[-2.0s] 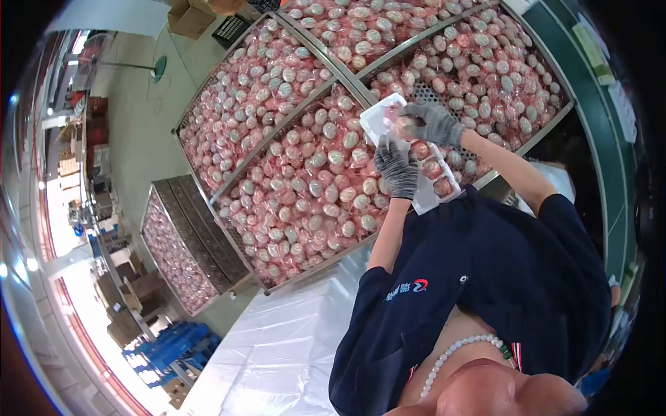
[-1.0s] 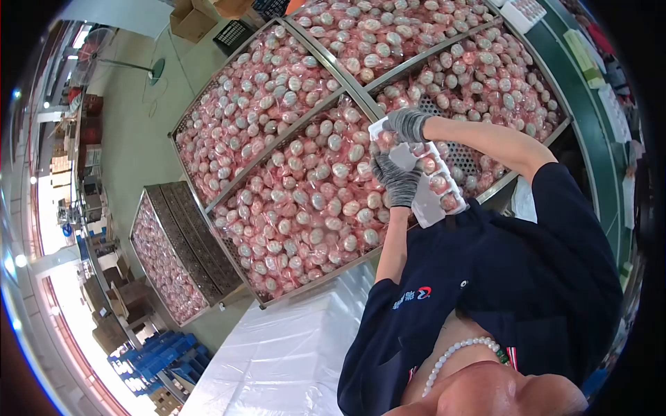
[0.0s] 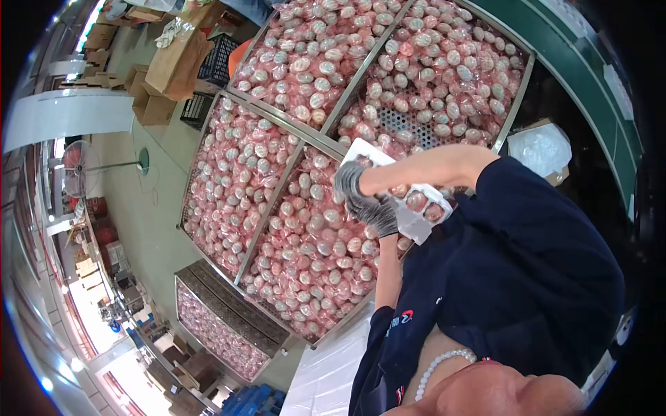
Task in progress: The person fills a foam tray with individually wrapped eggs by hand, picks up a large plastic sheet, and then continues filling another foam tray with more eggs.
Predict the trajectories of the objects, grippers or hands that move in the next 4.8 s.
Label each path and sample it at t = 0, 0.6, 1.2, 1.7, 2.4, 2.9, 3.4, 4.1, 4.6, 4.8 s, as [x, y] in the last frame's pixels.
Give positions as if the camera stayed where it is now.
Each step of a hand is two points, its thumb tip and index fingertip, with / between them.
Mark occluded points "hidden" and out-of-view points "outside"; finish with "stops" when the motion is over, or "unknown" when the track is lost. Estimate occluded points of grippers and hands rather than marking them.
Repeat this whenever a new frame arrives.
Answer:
white foam egg tray: [398, 193] [396, 191] [392, 187] [387, 186] [388, 193] [390, 193] [390, 196] [392, 191] [387, 181] [385, 184]
plastic-wrapped egg: hidden hidden hidden hidden [365, 130] [375, 198] [368, 188] stops
left hand: [377, 190]/[364, 187] [375, 183]/[351, 178] [376, 185]/[356, 177] [377, 186]/[353, 176] [379, 185]/[359, 178] [370, 200]/[371, 191] [380, 202]/[361, 194] [381, 200]/[372, 192] stops
right hand: [351, 188]/[351, 183] [355, 179]/[351, 177] [356, 175]/[358, 173] [354, 120]/[355, 111] [372, 120]/[372, 118] [391, 214]/[373, 190] [373, 194]/[372, 179] [368, 183]/[365, 183] [359, 133]/[360, 129] [365, 114]/[360, 104]

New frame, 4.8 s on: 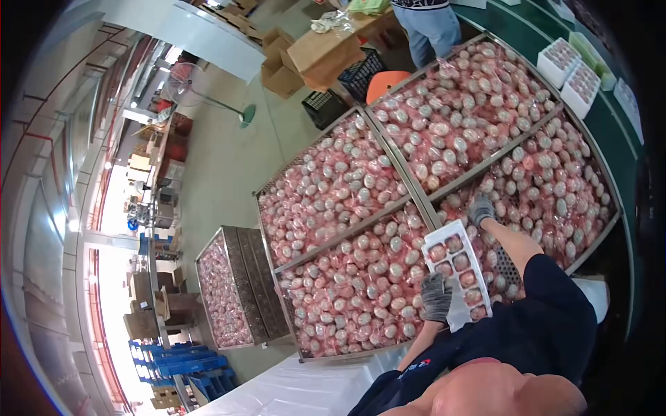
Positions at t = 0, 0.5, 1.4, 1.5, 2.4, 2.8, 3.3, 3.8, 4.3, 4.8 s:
plastic-wrapped egg: hidden [484, 198] [451, 289] [453, 288] hidden hidden [448, 286] stops
plastic-wrapped egg: hidden hidden hidden hidden hidden hidden hidden [498, 209] [454, 307] [456, 303]
left hand: [449, 286]/[441, 273] [452, 289]/[441, 279] [449, 302]/[443, 288] [450, 303]/[444, 287] [447, 303]/[443, 290] [446, 306]/[442, 292] [449, 301]/[440, 287] [453, 303]/[445, 292] [455, 314]/[440, 297] [454, 314]/[446, 299]
right hand: [471, 204]/[471, 193] [483, 211]/[484, 213] [454, 296]/[452, 282] [456, 298]/[453, 282] [451, 287]/[451, 287] [449, 285]/[450, 282] [482, 189]/[488, 174] [508, 208]/[500, 205] [455, 316]/[454, 300] [461, 311]/[462, 300]

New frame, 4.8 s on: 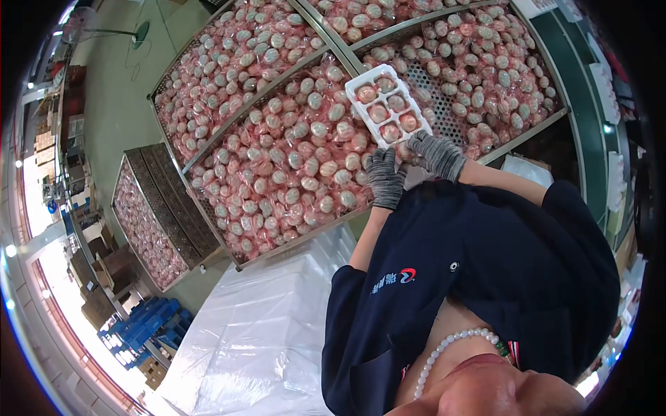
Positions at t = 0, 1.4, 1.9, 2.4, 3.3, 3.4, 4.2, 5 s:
plastic-wrapped egg: hidden [452, 70] [455, 80] [423, 172] [411, 173] stops
left hand: [403, 168]/[391, 149] [409, 161]/[399, 146] [409, 160]/[392, 142] [403, 179]/[383, 158] [401, 167]/[393, 155] [407, 166]/[391, 153] [404, 166]/[393, 156] [420, 179]/[409, 158]
right hand: [414, 160]/[411, 148] [448, 75]/[455, 66] [454, 88]/[463, 77] [423, 179]/[424, 158] [416, 180]/[418, 168] [419, 179]/[421, 168] [412, 179]/[415, 169] [415, 175]/[418, 163]

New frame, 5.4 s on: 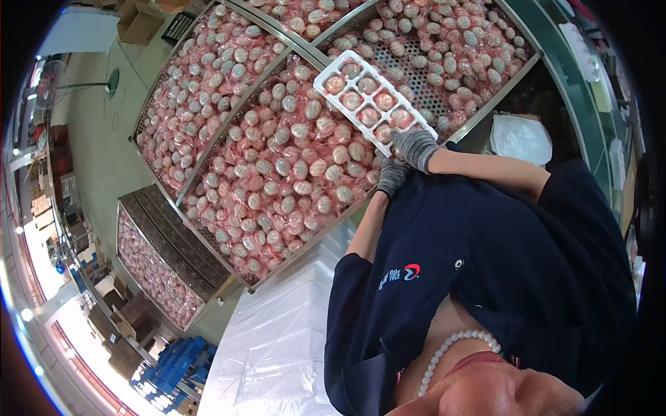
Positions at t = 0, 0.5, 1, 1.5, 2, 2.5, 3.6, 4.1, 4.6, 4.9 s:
white foam egg tray: [376, 107] [379, 107] [432, 94] [523, 9] outside outside hidden hidden hidden hidden
white foam egg tray: hidden hidden hidden hidden hidden hidden hidden hidden [308, 401] [329, 398]
large white plastic bag: [273, 343] [273, 343] [273, 343] [273, 343] [273, 343] [273, 343] [273, 343] [330, 415] [319, 410] [324, 415]
plastic-wrapped egg: [334, 84] [333, 86] [337, 82] outside hidden hidden hidden hidden hidden hidden
plastic-wrapped egg: [352, 100] [350, 102] [352, 98] [467, 1] hidden hidden hidden hidden hidden hidden
plastic-wrapped egg: [368, 116] [367, 118] [369, 115] [469, 19] hidden hidden hidden hidden hidden hidden
plastic-wrapped egg: [384, 133] [383, 134] [385, 132] [471, 40] hidden hidden hidden hidden hidden hidden
plastic-wrapped egg: [400, 150] [400, 150] [400, 149] [476, 62] hidden hidden hidden hidden hidden hidden
left hand: [414, 155]/[402, 138] [409, 161]/[398, 145] [414, 163]/[396, 141] [453, 94]/[435, 73] [368, 137]/[363, 140] [393, 164]/[387, 164] [381, 407]/[366, 408] [317, 404]/[322, 399] [297, 412]/[300, 398] outside/[314, 401]
right hand: [396, 152]/[396, 138] [393, 156]/[392, 147] [401, 115]/[390, 114] [493, 38]/[473, 35] [523, 0]/[512, 2] outside [393, 406]/[387, 411] outside [271, 396]/[264, 383] [279, 403]/[271, 390]

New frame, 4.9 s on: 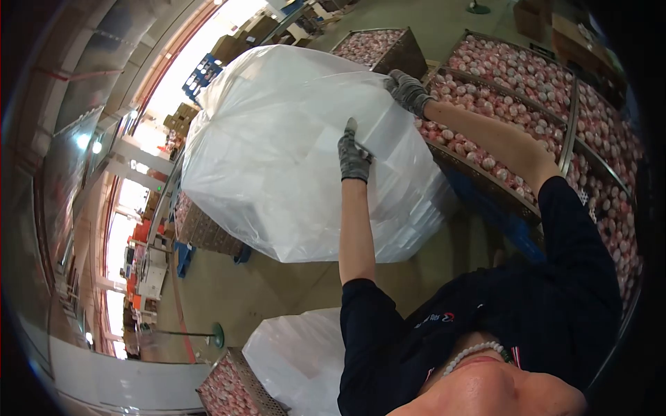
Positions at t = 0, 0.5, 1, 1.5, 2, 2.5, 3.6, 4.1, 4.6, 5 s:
white foam egg tray: [369, 135] [424, 183] [567, 163] [575, 177] [566, 149] [554, 173] [546, 184] [565, 176] [557, 181] [560, 182]
white foam egg tray: hidden hidden hidden hidden [581, 201] [566, 192] [558, 199] hidden hidden hidden
large white plastic bag: [307, 154] [409, 108] stops
plastic-wrapped egg: hidden hidden hidden hidden hidden hidden hidden [603, 200] [590, 181] [597, 172]
left hand: [353, 121]/[356, 127] [461, 239]/[413, 222] [559, 207]/[557, 170] [563, 206]/[565, 180] [553, 162]/[547, 145] [537, 187]/[536, 178] [533, 195]/[529, 183] [562, 173]/[555, 164] [546, 175]/[545, 162] [552, 177]/[549, 161]
right hand: [385, 80]/[391, 81] [456, 130]/[451, 116] [556, 186]/[567, 189] [569, 195]/[570, 200] [575, 218]/[583, 224] [557, 200]/[559, 201] [589, 221]/[589, 221] [607, 202]/[603, 198] [590, 178]/[592, 178] [602, 170]/[596, 170]

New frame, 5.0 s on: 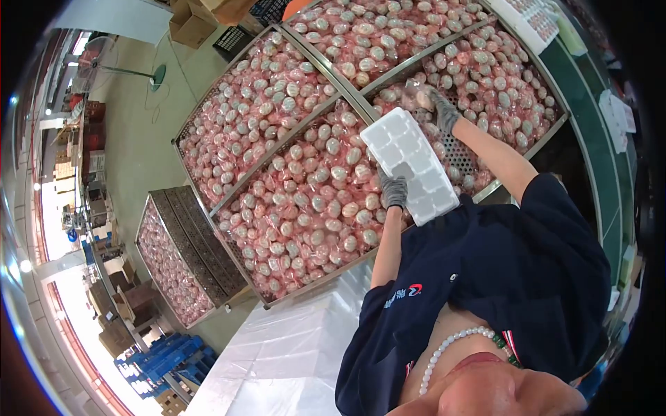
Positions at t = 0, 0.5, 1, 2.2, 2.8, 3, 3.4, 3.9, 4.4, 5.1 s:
white foam egg tray: hidden hidden hidden [439, 163] [441, 174] [442, 180] [438, 160] [437, 148] [435, 151] hidden
plastic-wrapped egg: [425, 99] [424, 110] [392, 123] hidden hidden hidden [396, 129] [401, 123] [398, 125] [394, 128]
plastic-wrapped egg: hidden hidden hidden hidden hidden hidden hidden hidden [469, 130] [412, 141]
left hand: [401, 178]/[377, 163] [401, 169]/[373, 157] [405, 160]/[400, 149] [407, 150]/[389, 134] [405, 153]/[390, 147] [401, 154]/[388, 151] [405, 156]/[391, 133] [406, 148]/[397, 123] [404, 150]/[392, 129] [416, 160]/[402, 141]
right hand: [427, 89]/[421, 96] [427, 102]/[422, 108] [392, 129]/[394, 111] [393, 130]/[391, 125] [393, 135]/[392, 130] [397, 137]/[396, 132] [421, 124]/[419, 119] [460, 134]/[460, 134] [464, 147]/[467, 136] [410, 137]/[421, 132]

